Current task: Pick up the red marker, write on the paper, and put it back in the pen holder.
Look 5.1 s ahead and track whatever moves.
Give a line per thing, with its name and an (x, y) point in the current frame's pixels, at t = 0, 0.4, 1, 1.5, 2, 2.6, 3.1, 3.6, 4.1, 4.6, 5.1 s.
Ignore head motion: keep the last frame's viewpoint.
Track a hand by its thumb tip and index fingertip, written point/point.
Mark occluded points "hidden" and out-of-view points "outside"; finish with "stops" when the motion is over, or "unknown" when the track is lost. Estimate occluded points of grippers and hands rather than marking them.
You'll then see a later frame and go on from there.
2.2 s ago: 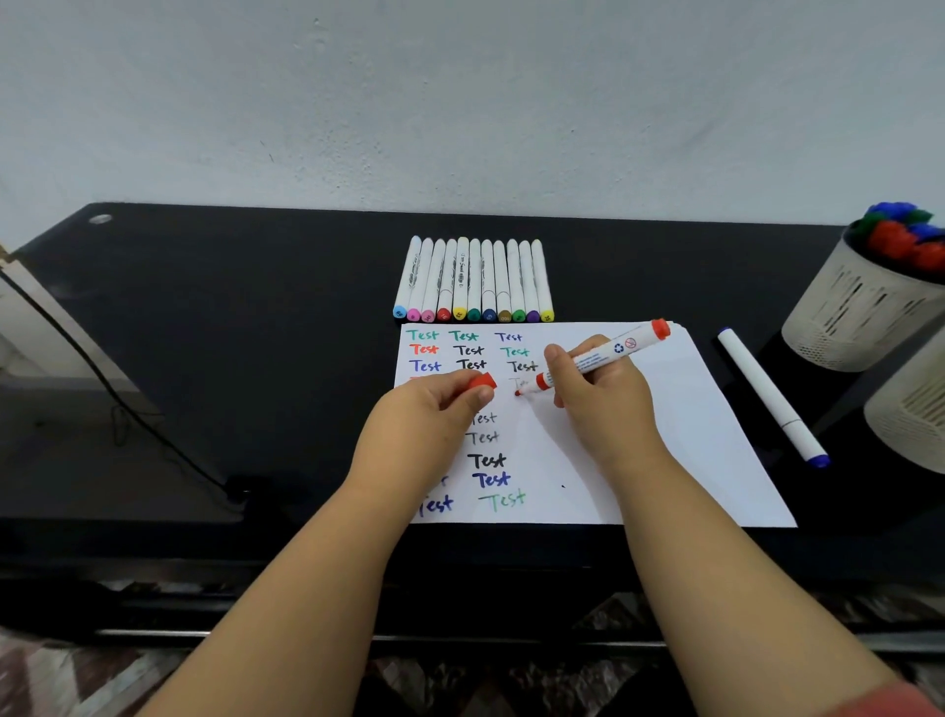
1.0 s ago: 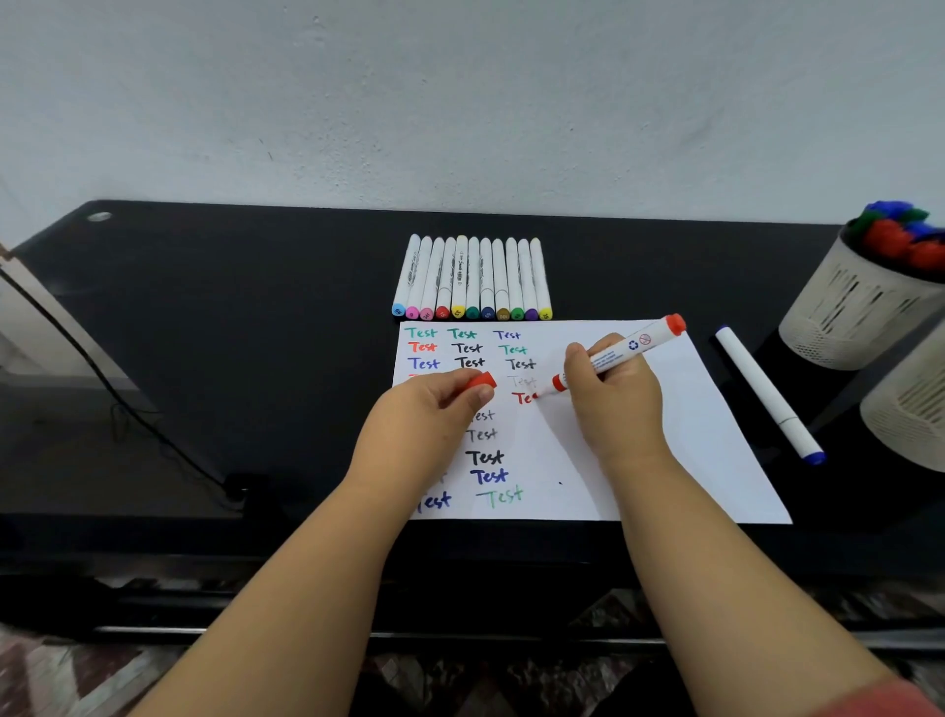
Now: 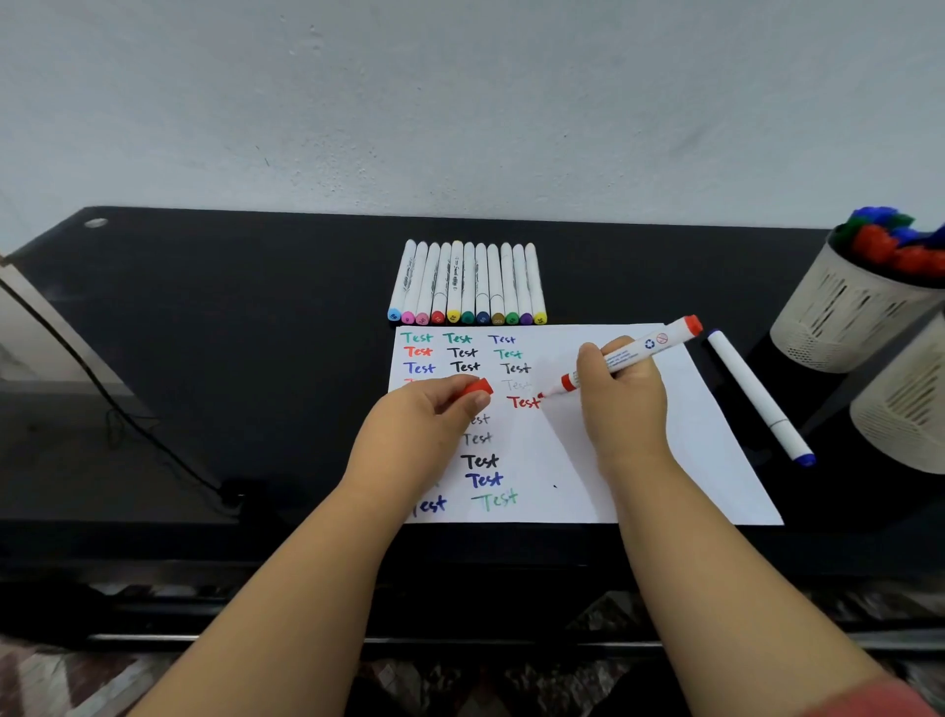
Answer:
red marker with white barrel: (625, 356) (633, 346) (614, 353) (592, 367) (574, 357) (544, 365) (726, 372) outside outside outside outside
red marker cap: (477, 389) (485, 387) (502, 396) (490, 398) (483, 388) (473, 390) (729, 365) outside outside outside outside
left hand: (483, 381)/(477, 366) (493, 384)/(488, 362) (518, 401)/(519, 365) (511, 400)/(509, 377) (502, 389)/(501, 371) (488, 390)/(482, 369) (564, 412)/(541, 369) (687, 423)/(650, 364) (669, 424)/(633, 366) stops
right hand: (588, 346)/(595, 376) (590, 325)/(588, 348) (557, 339)/(568, 365) (541, 375)/(542, 376) (519, 355)/(518, 370) (546, 380)/(545, 337) (705, 375)/(690, 351) outside outside outside outside

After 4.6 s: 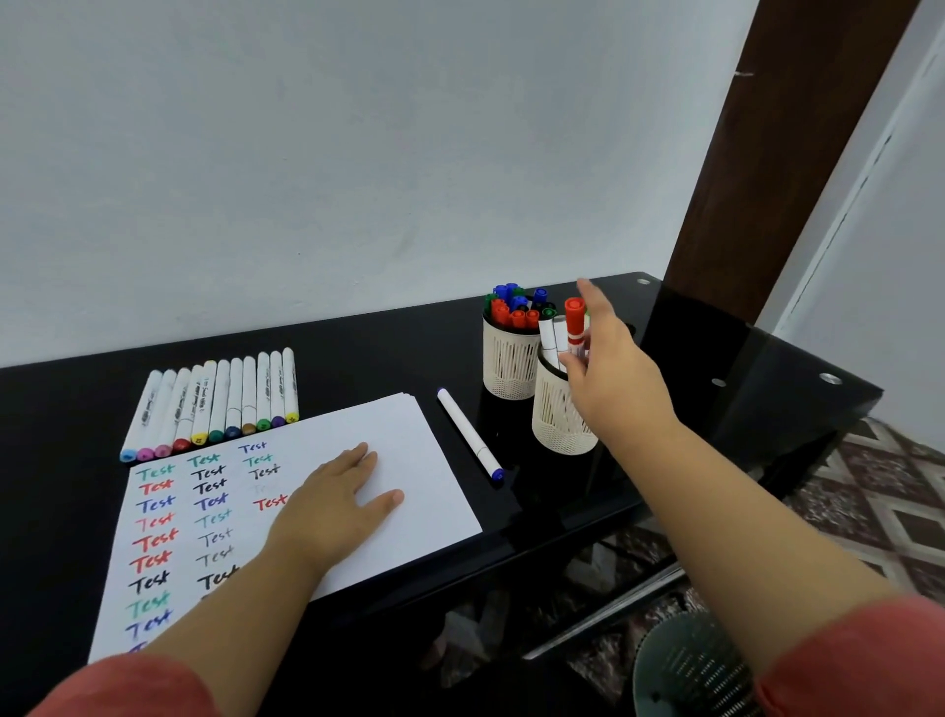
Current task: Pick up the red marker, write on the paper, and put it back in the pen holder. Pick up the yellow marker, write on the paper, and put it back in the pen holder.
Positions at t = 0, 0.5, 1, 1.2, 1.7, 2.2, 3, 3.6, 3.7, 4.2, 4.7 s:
red marker with white barrel: (576, 337) (572, 358) (558, 356) (558, 358) (558, 363) (558, 363) (558, 363) (558, 363) (558, 363) hidden hidden
red marker cap: (574, 315) (572, 346) (556, 348) (557, 350) (560, 354) (560, 354) (560, 354) (560, 354) (560, 354) hidden hidden
white marker with yellow ends: (291, 384) (291, 384) (291, 384) (291, 384) (291, 384) (291, 384) (314, 374) (348, 455) (342, 459) (319, 458) (307, 456)
white cap with yellow end: (288, 356) (288, 356) (288, 356) (288, 356) (288, 356) (288, 356) (301, 384) (286, 484) (283, 488) (265, 503) (258, 500)
left hand: (396, 481)/(371, 439) (395, 482)/(370, 439) (395, 481)/(372, 439) (395, 483)/(373, 443) (283, 484)/(263, 444) (270, 485)/(249, 439) (269, 489)/(250, 445) (275, 490)/(274, 454) (270, 491)/(276, 464) (258, 501)/(264, 483) (248, 498)/(247, 511)
right hand: (568, 346)/(580, 273) (566, 350)/(566, 326) (554, 348)/(559, 344) (522, 351)/(540, 357) (357, 393)/(374, 394) (321, 400)/(278, 389) (311, 376)/(314, 372) (375, 438)/(364, 443) (370, 440)/(357, 449) (289, 451)/(289, 469) (277, 448)/(273, 469)

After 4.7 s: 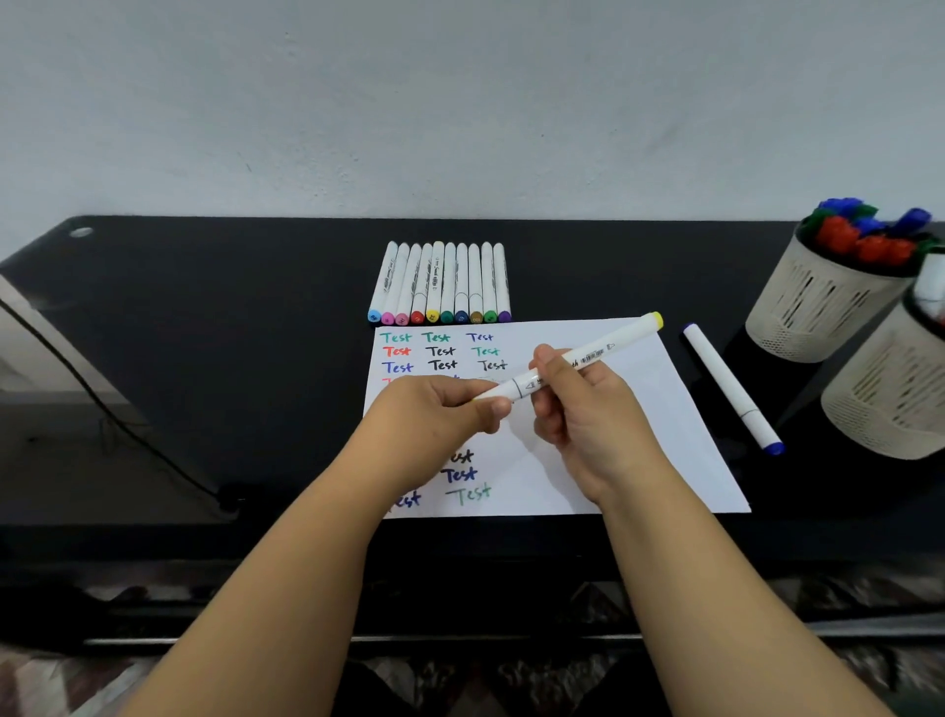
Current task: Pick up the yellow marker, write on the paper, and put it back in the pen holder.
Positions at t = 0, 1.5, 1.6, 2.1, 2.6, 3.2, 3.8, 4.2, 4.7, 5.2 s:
white marker with yellow ends: (567, 362) (576, 367) (574, 368) (587, 367) (590, 367) (604, 364) (626, 351) (576, 356) (566, 359) (536, 348)
white cap with yellow end: (498, 393) (449, 371) (452, 370) (450, 371) (450, 373) (453, 374) (467, 386) (487, 392) (483, 394) (465, 380)
left hand: (509, 390)/(514, 404) (449, 363)/(452, 359) (451, 362)/(455, 360) (449, 363)/(454, 363) (452, 365)/(454, 360) (458, 368)/(455, 362) (477, 381)/(479, 368) (505, 390)/(514, 377) (500, 394)/(504, 383) (483, 373)/(491, 371)
right hand: (537, 344)/(531, 365) (522, 358)/(533, 388) (520, 360)/(531, 390) (536, 359)/(550, 392) (542, 361)/(558, 392) (560, 356)/(573, 386) (579, 331)/(589, 360) (531, 339)/(543, 367) (519, 359)/(540, 378) (558, 324)/(578, 328)

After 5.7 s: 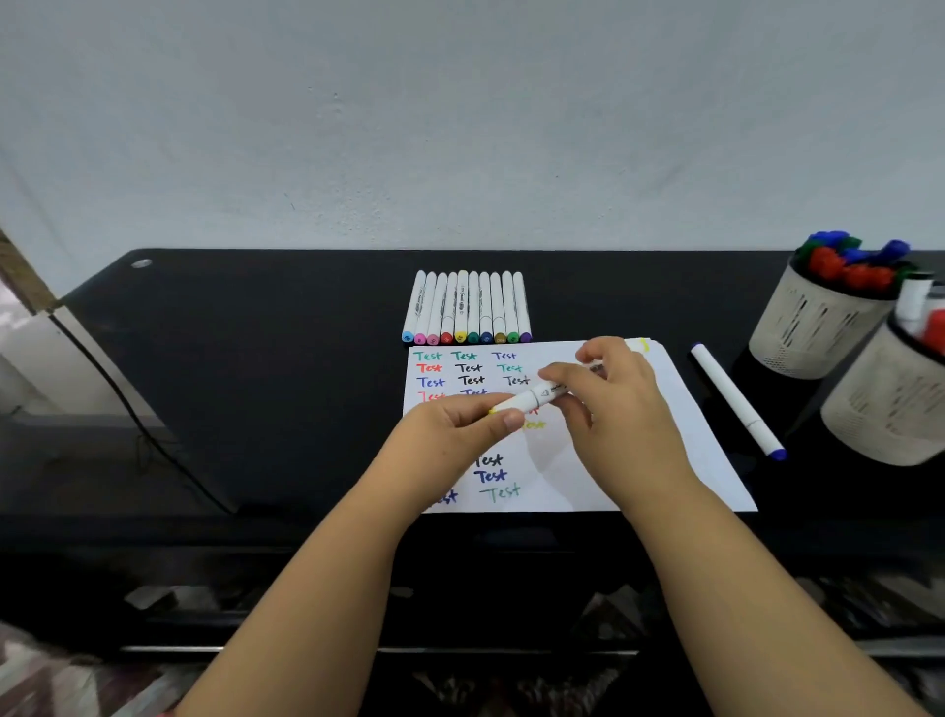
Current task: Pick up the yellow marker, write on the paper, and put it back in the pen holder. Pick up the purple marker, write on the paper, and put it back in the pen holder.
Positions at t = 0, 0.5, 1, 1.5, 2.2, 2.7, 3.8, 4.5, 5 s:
white marker with yellow ends: (558, 386) (872, 348) outside outside outside outside hidden hidden hidden
white cap with yellow end: (512, 405) (814, 342) hidden hidden hidden hidden hidden hidden hidden
white marker with purple ends: (521, 306) (521, 306) (521, 306) (521, 306) (521, 306) (521, 306) (531, 309) (592, 366) (583, 377)
white cap with purple end: (518, 281) (518, 281) (518, 281) (518, 281) (518, 281) (518, 281) (527, 283) (515, 381) (517, 414)
left hand: (524, 405)/(535, 400) (665, 420)/(644, 377) (680, 437)/(648, 385) (679, 434)/(648, 381) (677, 435)/(648, 383) (629, 423)/(597, 379) (522, 396)/(502, 348) (523, 383)/(502, 347) (528, 415)/(534, 402)
right hand: (561, 398)/(550, 375) (832, 341)/(823, 320) outside outside outside (783, 332)/(785, 332) (550, 323)/(515, 315) (628, 360)/(624, 352) (547, 368)/(544, 384)

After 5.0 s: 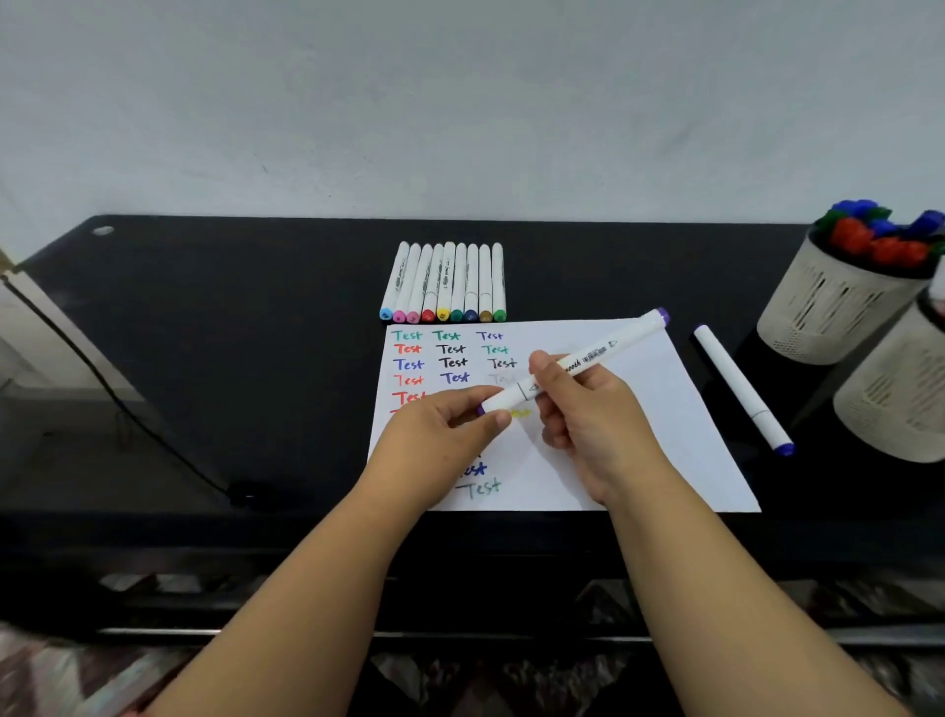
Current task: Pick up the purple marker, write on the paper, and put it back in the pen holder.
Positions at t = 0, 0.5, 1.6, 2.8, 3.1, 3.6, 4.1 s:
white marker with purple ends: (573, 362) (565, 360) (610, 348) (585, 375) (587, 375) (595, 371) (600, 368)
white cap with purple end: (501, 401) (492, 399) (477, 401) (458, 386) stops
left hand: (510, 405)/(516, 390) (504, 390)/(507, 412) (483, 388)/(486, 415) (466, 373)/(472, 397) (468, 375)/(474, 392) (469, 376)/(474, 386) (472, 377)/(477, 397)
right hand: (533, 352)/(529, 370) (521, 350)/(522, 371) (565, 332)/(568, 354) (528, 372)/(545, 401) (531, 373)/(545, 403) (539, 370)/(556, 400) (550, 372)/(566, 400)

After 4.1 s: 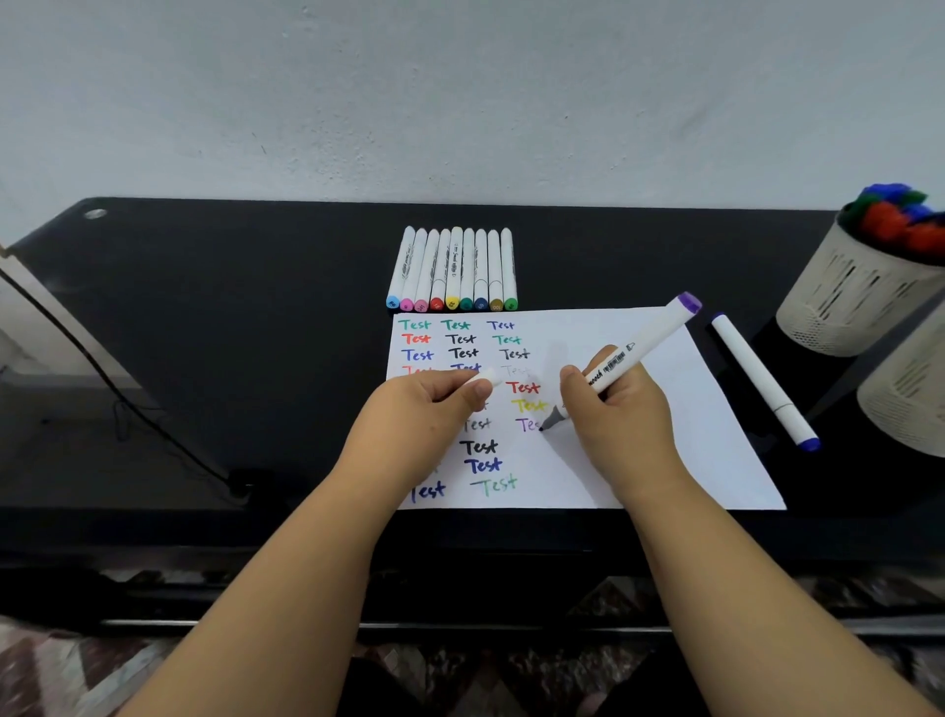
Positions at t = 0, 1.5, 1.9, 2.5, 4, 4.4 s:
white marker with purple ends: (625, 359) (614, 353) (609, 357) (581, 346) outside outside
white cap with purple end: (481, 378) (509, 386) (507, 390) (501, 377) hidden hidden
left hand: (488, 368)/(493, 389) (528, 385)/(535, 374) (526, 386)/(534, 370) (512, 372)/(520, 363) (698, 425)/(661, 360) (699, 424)/(663, 361)
right hand: (568, 363)/(585, 393) (543, 355)/(563, 358) (579, 353)/(589, 365) (566, 332)/(577, 332) outside outside

